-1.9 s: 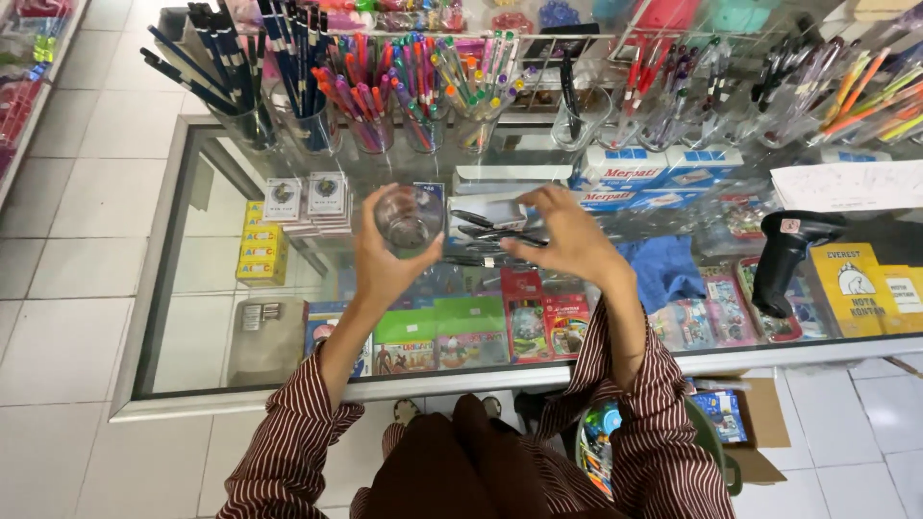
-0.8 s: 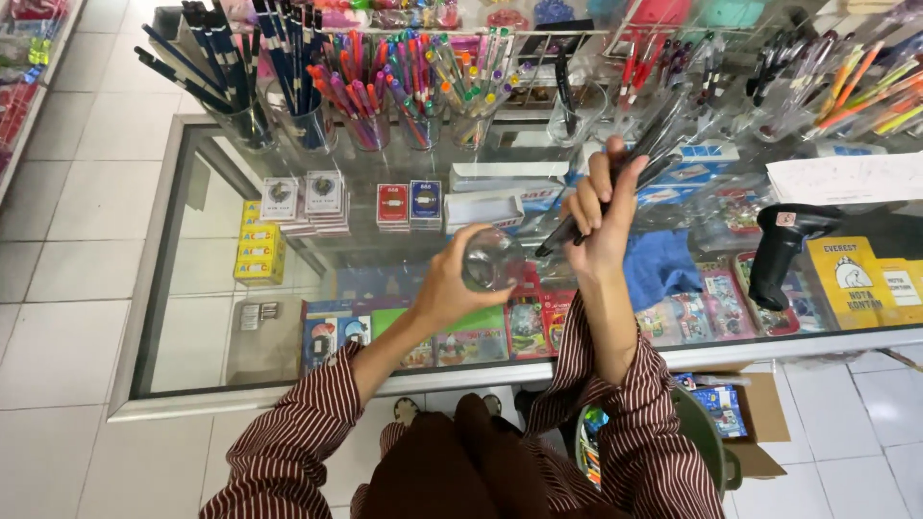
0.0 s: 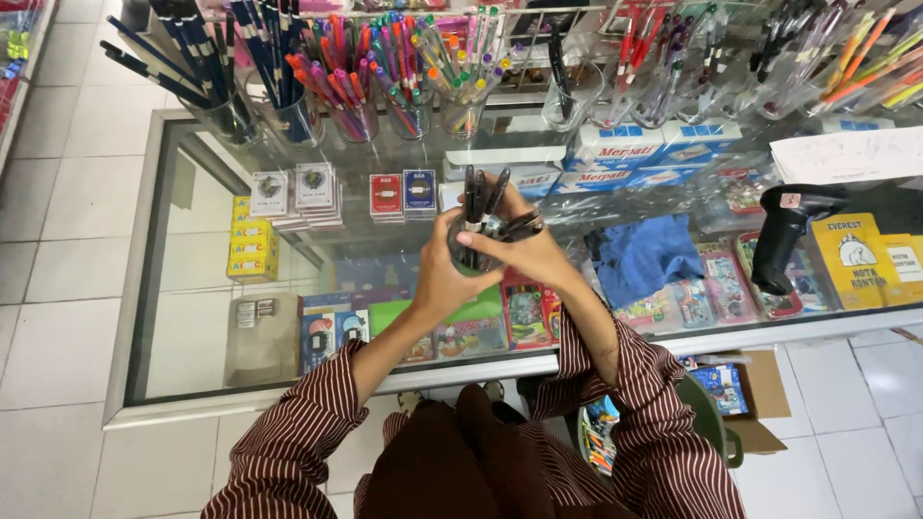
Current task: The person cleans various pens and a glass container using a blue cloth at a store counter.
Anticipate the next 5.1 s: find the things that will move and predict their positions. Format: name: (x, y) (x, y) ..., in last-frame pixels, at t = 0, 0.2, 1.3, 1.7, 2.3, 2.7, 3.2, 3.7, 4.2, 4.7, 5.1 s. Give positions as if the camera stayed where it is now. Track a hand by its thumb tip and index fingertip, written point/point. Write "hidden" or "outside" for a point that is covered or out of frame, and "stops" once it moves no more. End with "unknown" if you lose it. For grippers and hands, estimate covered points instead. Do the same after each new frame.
clear glass cup: (475, 244) (469, 238) (498, 209) (500, 215) hidden hidden hidden hidden hidden hidden hidden
small bunch of black pens: (487, 213) (480, 212) (504, 184) (497, 191) hidden hidden hidden hidden hidden hidden hidden
pile of assorted pens: hidden hidden (654, 441) (654, 441) (654, 441) (654, 441) (654, 441) (654, 441) (654, 441) (703, 425) (698, 421)
left hand: (501, 267)/(464, 211) (497, 260)/(455, 208) (512, 243)/(481, 197) (519, 245)/(473, 206) (561, 421)/(561, 414) outside (656, 447)/(653, 439) (671, 453)/(670, 445) (662, 455)/(652, 449) (649, 457)/(642, 447) (655, 427)/(656, 416)
right hand: (463, 238)/(470, 187) (469, 257)/(476, 176) (521, 357)/(520, 321) (529, 368)/(530, 331) outside outside outside (700, 493)/(713, 497) (717, 492)/(731, 485) (680, 451)/(693, 430) (676, 458)/(680, 448)

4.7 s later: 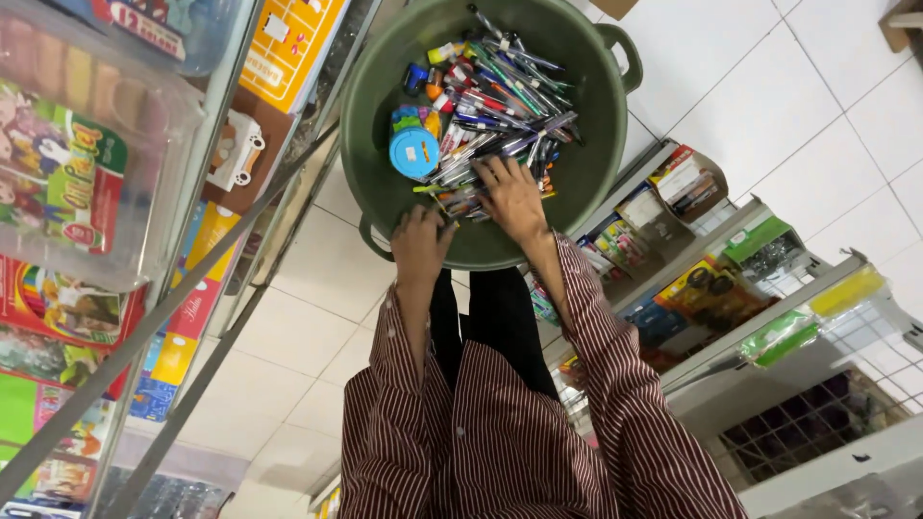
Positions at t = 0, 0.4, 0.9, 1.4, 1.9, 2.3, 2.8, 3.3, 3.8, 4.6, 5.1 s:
pile of assorted pens: (495, 123) (488, 120) (474, 102) (470, 108) (480, 116) (484, 115) (482, 109) (473, 103) (473, 95) (482, 92) (494, 92)
left hand: (453, 228)/(438, 223) (436, 188)/(432, 169) (417, 194)/(412, 182) (421, 191)/(418, 179) (420, 196)/(420, 182) (420, 208)/(423, 180) (449, 184)/(428, 154) (446, 186)/(428, 157) (468, 164)/(473, 120) (479, 150)/(472, 135) (481, 149)/(479, 134)
right hand: (477, 194)/(475, 156) (482, 202)/(480, 186) (524, 124)/(522, 84) (490, 110)/(523, 44) (517, 88)/(537, 53) (520, 81)/(534, 57) (509, 105)/(518, 72) (466, 155)/(472, 104) (476, 156)/(465, 135) (505, 72)/(515, 55) (510, 90)/(529, 72)

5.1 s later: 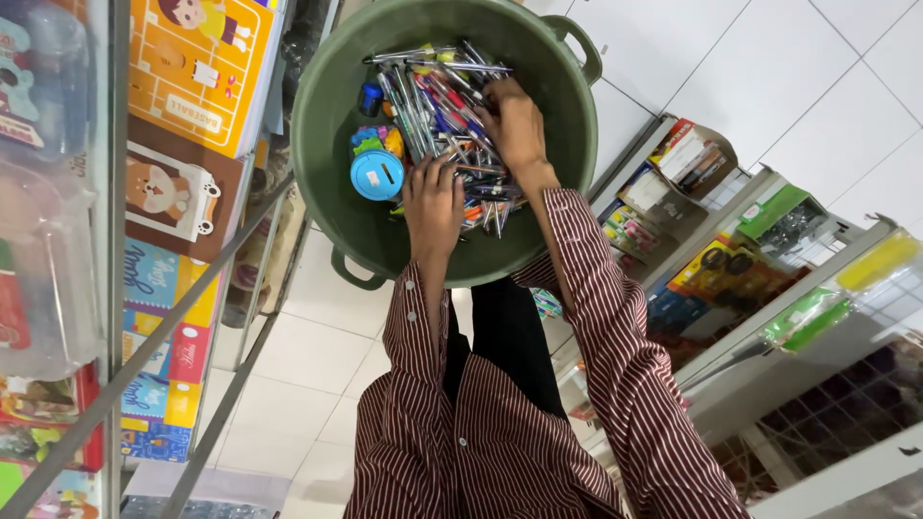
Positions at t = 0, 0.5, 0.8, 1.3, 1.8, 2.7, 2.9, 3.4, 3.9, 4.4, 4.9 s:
thick bundle of black pens: hidden hidden (482, 119) (469, 147) (451, 165) (433, 185) (449, 183) (444, 190) (444, 179) (451, 172) (447, 185)
pile of assorted pens: (450, 127) (441, 123) (447, 104) (447, 104) (447, 104) (447, 104) (470, 110) (460, 121) (452, 116) stops
left hand: (458, 178)/(453, 164) (447, 163)/(447, 150) (428, 157)/(436, 137) (459, 159)/(463, 147) (388, 156)/(440, 140) (435, 145)/(437, 173) (430, 151)/(451, 150) (414, 156)/(447, 145) (421, 151)/(456, 136) (455, 157)/(465, 156) (447, 160)/(453, 152)
right hand: (476, 113)/(490, 92) (475, 119)/(486, 106) (469, 129)/(478, 119) (464, 172)/(463, 157) (455, 185)/(458, 171) (521, 90)/(521, 79) (505, 90)/(504, 74) (498, 104)/(503, 82) (474, 182)/(463, 170) (471, 184)/(469, 184) (460, 205)/(456, 184)

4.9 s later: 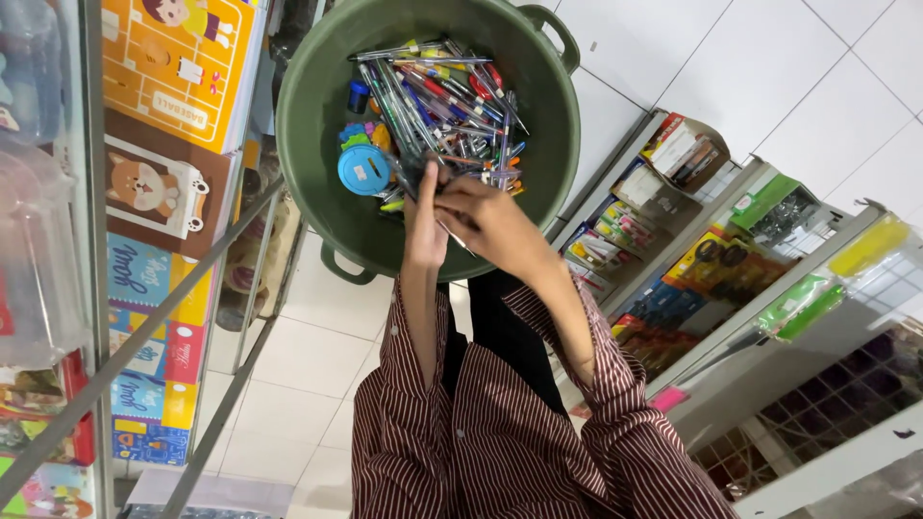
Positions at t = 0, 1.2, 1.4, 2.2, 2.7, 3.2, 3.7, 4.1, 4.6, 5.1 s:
thick bundle of black pens: (430, 195) (414, 219) (428, 217) (407, 224) (410, 228) (403, 227) (361, 267) stops
pile of assorted pens: (444, 112) (444, 112) (444, 112) (444, 112) (444, 112) (444, 112) (400, 143) (399, 143) (395, 144) (379, 149)
left hand: (431, 169)/(437, 161) (417, 186)/(421, 188) (427, 184)/(439, 182) (414, 198)/(419, 205) (418, 202)/(423, 208) (410, 206)/(411, 194) (366, 238)/(364, 237) stops
right hand: (442, 216)/(438, 195) (491, 120)/(505, 119) (468, 180)/(470, 185) (475, 162)/(475, 147) (518, 126)/(516, 125) (463, 229)/(451, 237) (457, 195)/(450, 168) (426, 209)/(375, 160) (436, 126)/(419, 95) (413, 134)/(400, 107)

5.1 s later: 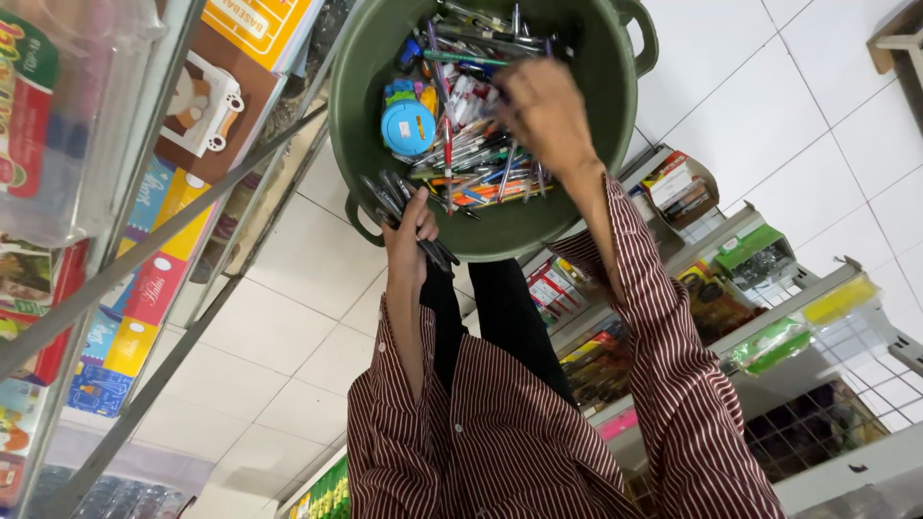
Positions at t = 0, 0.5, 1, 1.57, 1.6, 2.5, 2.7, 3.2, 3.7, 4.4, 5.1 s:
pile of assorted pens: (479, 112) (483, 112) (486, 116) (492, 112) (492, 111) (496, 112) (495, 111) (486, 113) (485, 117) (485, 117) (495, 129)
right hand: (501, 110)/(503, 79) (478, 178)/(468, 134) (521, 98)/(523, 66) (543, 77)/(561, 25) (544, 75)/(565, 20) (538, 150)/(583, 130) (547, 140)/(577, 124) (572, 73)/(553, 67) (614, 36)/(562, 35) (510, 176)/(511, 146) (506, 192)/(490, 174)

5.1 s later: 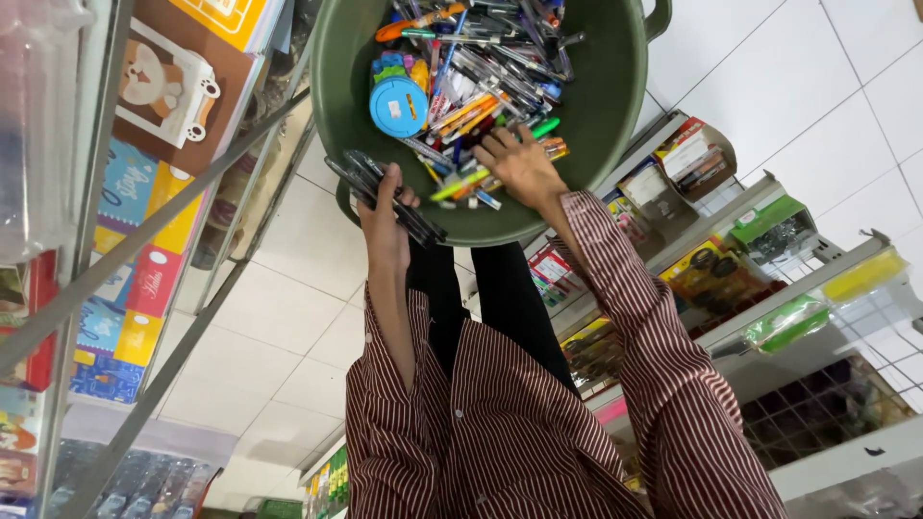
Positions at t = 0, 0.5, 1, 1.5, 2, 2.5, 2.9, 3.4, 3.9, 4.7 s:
thick bundle of black pens: (387, 198) (384, 201) (391, 208) (399, 270) outside outside outside outside hidden hidden
pile of assorted pens: (483, 98) (484, 104) (490, 99) (456, 134) (456, 134) hidden hidden hidden hidden hidden
left hand: (393, 169)/(389, 173) (388, 171)/(386, 175) (397, 182)/(394, 182) (398, 249)/(407, 235) outside outside outside outside unknown
right hand: (499, 165)/(480, 148) (519, 180)/(505, 158) (519, 179)/(513, 140) (425, 311)/(424, 273) outside/(158, 517) unknown

